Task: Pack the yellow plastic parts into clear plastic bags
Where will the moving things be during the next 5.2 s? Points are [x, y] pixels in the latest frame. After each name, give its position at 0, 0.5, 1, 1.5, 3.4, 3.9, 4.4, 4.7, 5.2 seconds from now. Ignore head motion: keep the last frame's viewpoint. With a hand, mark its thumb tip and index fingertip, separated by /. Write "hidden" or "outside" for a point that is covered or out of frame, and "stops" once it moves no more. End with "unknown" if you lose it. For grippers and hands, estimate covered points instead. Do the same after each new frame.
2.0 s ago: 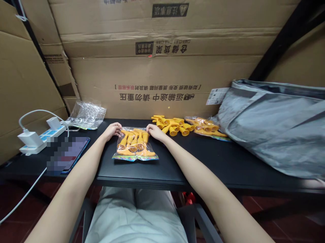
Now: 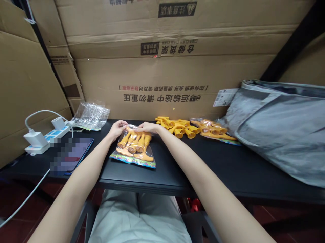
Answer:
clear bag filled with yellow parts: [135, 145] [134, 141] [188, 108] [205, 120] [218, 126] [215, 126] [212, 126] stops
left hand: [129, 126]/[127, 124] [124, 121]/[122, 120] [120, 126]/[118, 123] [121, 127]/[119, 124] [121, 128]/[120, 125] [121, 128]/[120, 125] [121, 128]/[120, 125] [121, 128]/[120, 125] [112, 130]/[109, 124]
right hand: [133, 132]/[138, 135] [137, 131]/[136, 130] [198, 104]/[194, 106] [211, 115]/[209, 114] [216, 129]/[231, 134] unknown

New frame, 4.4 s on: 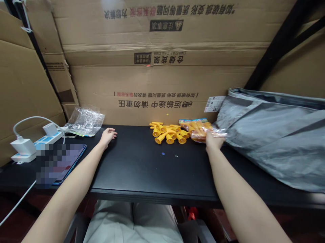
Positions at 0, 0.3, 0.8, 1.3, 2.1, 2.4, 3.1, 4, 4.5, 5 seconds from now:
clear bag with blue header: [85, 122] [85, 122] [85, 122] [85, 122] [87, 118] [111, 112] [129, 132] [123, 133] stops
yellow plastic horn part: hidden hidden hidden hidden hidden hidden [158, 137] [158, 135] [155, 124] [144, 140]
left hand: [115, 133]/[115, 130] [115, 133]/[115, 130] [106, 136]/[104, 129] [102, 134]/[94, 131] [101, 129]/[94, 121] [115, 128]/[122, 118] [117, 140]/[125, 142] [117, 136]/[115, 133] stops
right hand: [206, 131]/[218, 135] [207, 132]/[228, 137] [177, 127]/[175, 121] [159, 136]/[157, 130] [159, 136]/[157, 134] [159, 135]/[156, 134] [159, 135]/[156, 135] [155, 137]/[156, 137] [158, 130]/[155, 131] [149, 139]/[147, 136]

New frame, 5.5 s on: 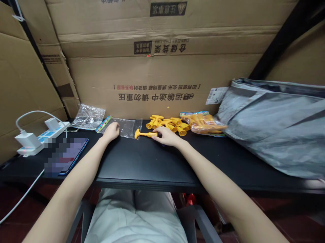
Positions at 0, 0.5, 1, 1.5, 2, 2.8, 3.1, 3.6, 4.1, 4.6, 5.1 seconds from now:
clear bag with blue header: [120, 128] [117, 127] [119, 127] [121, 126] [126, 129] [133, 130] [134, 130] [135, 131] [133, 130] [127, 128] [127, 127]
yellow plastic horn part: [146, 134] [145, 133] [142, 133] [136, 131] [128, 133] [126, 134] [125, 134] [126, 135] [125, 135] [118, 133] [119, 132]
left hand: [118, 128]/[120, 127] [133, 133]/[130, 135] [133, 134]/[133, 135] [135, 134]/[133, 137] [108, 128]/[108, 124] [114, 132]/[117, 126] [113, 132]/[116, 125] [118, 127]/[119, 124] [116, 127]/[117, 124] [110, 128]/[110, 126] [109, 130]/[111, 128]
right hand: [153, 137]/[152, 133] [154, 138]/[152, 134] [148, 136]/[147, 130] [137, 135]/[136, 131] [136, 138]/[136, 135] [132, 140]/[135, 138] [131, 140]/[135, 138] [130, 141]/[134, 140] [142, 128]/[144, 130] [155, 127]/[149, 122] [148, 128]/[149, 125]

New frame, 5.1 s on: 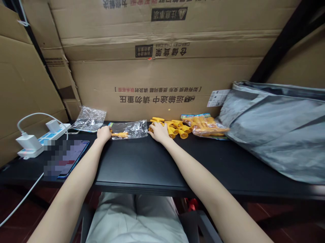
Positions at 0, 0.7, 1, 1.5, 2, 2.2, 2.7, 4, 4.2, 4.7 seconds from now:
clear bag with blue header: [128, 130] [128, 130] [128, 130] [128, 130] [128, 130] [128, 130] [131, 133] [138, 137] [138, 137] [133, 133]
yellow plastic horn part: [119, 134] [119, 135] [119, 135] [120, 134] [120, 135] [120, 134] [120, 136] [129, 141] [129, 140] [125, 138]
yellow plastic horn part: [152, 128] [152, 127] [152, 127] [152, 117] [150, 125] [148, 127] [140, 131] [134, 131] [134, 130] [130, 128]
left hand: [110, 132]/[111, 130] [110, 132]/[112, 130] [110, 132]/[112, 130] [110, 132]/[112, 130] [110, 131]/[112, 130] [110, 131]/[112, 130] [113, 131]/[115, 130] [122, 132]/[126, 131] [125, 131]/[128, 130] [121, 132]/[124, 129]
right hand: [149, 131]/[150, 128] [149, 130]/[149, 129] [147, 130]/[148, 129] [157, 118]/[156, 116] [155, 123]/[154, 121] [152, 126]/[151, 123] [146, 132]/[146, 130] [139, 137]/[139, 132] [140, 137]/[139, 129] [143, 129]/[141, 124]

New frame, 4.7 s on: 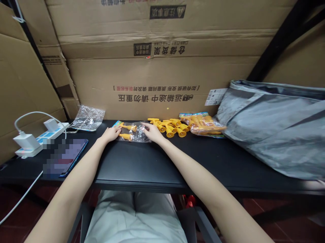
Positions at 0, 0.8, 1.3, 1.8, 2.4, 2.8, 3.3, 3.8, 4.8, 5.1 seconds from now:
clear bag with blue header: [132, 132] [126, 128] [126, 129] [126, 130] [129, 131] [127, 133] [127, 134] [128, 136] [133, 135] [131, 134]
yellow plastic horn part: [128, 127] [120, 125] [120, 125] [122, 126] [124, 126] [125, 129] [126, 132] [129, 133] [130, 132] [128, 130]
yellow plastic horn part: [155, 123] [152, 126] [149, 123] [145, 129] [142, 133] [141, 134] [142, 130] [139, 131] [132, 128] [131, 127]
left hand: [120, 130]/[123, 128] [113, 127]/[116, 126] [113, 128]/[115, 126] [114, 129]/[116, 126] [116, 130]/[119, 128] [120, 127]/[120, 126] [123, 129]/[125, 129] [125, 128]/[126, 125] [120, 123]/[123, 124] [120, 124]/[123, 125]
right hand: [142, 128]/[140, 123] [154, 132]/[148, 127] [147, 126]/[146, 120] [142, 132]/[140, 128] [146, 131]/[144, 131] [146, 137]/[148, 137] [148, 134]/[148, 134] [146, 133]/[146, 133] [142, 133]/[140, 135] [141, 134]/[138, 132]

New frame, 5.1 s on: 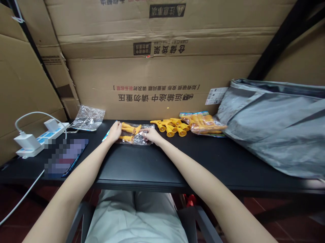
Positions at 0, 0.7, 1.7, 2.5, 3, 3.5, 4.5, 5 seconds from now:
clear bag with blue header: [131, 134] [129, 133] [123, 131] [124, 132] [128, 133] stops
yellow plastic horn part: [128, 130] [127, 130] [121, 128] [122, 128] [126, 130] [127, 131] [128, 133] [129, 133]
yellow plastic horn part: [132, 127] [130, 127] [124, 125] [126, 126] [130, 127] stops
yellow plastic horn part: [160, 126] [158, 124] [151, 123] [147, 130] [140, 134] [137, 134] stops
left hand: [120, 124]/[123, 125] [121, 128]/[121, 130] [116, 127]/[115, 129] [117, 127]/[116, 129] [121, 126]/[121, 130] [123, 125]/[123, 128] [128, 131]/[123, 126] [125, 129]/[122, 125]
right hand: [141, 133]/[138, 132] [160, 126]/[159, 125] [154, 127]/[148, 121] [145, 132]/[142, 126] [140, 137]/[138, 136] [141, 136]/[136, 133] [145, 133]/[145, 132] [143, 133]/[145, 137]

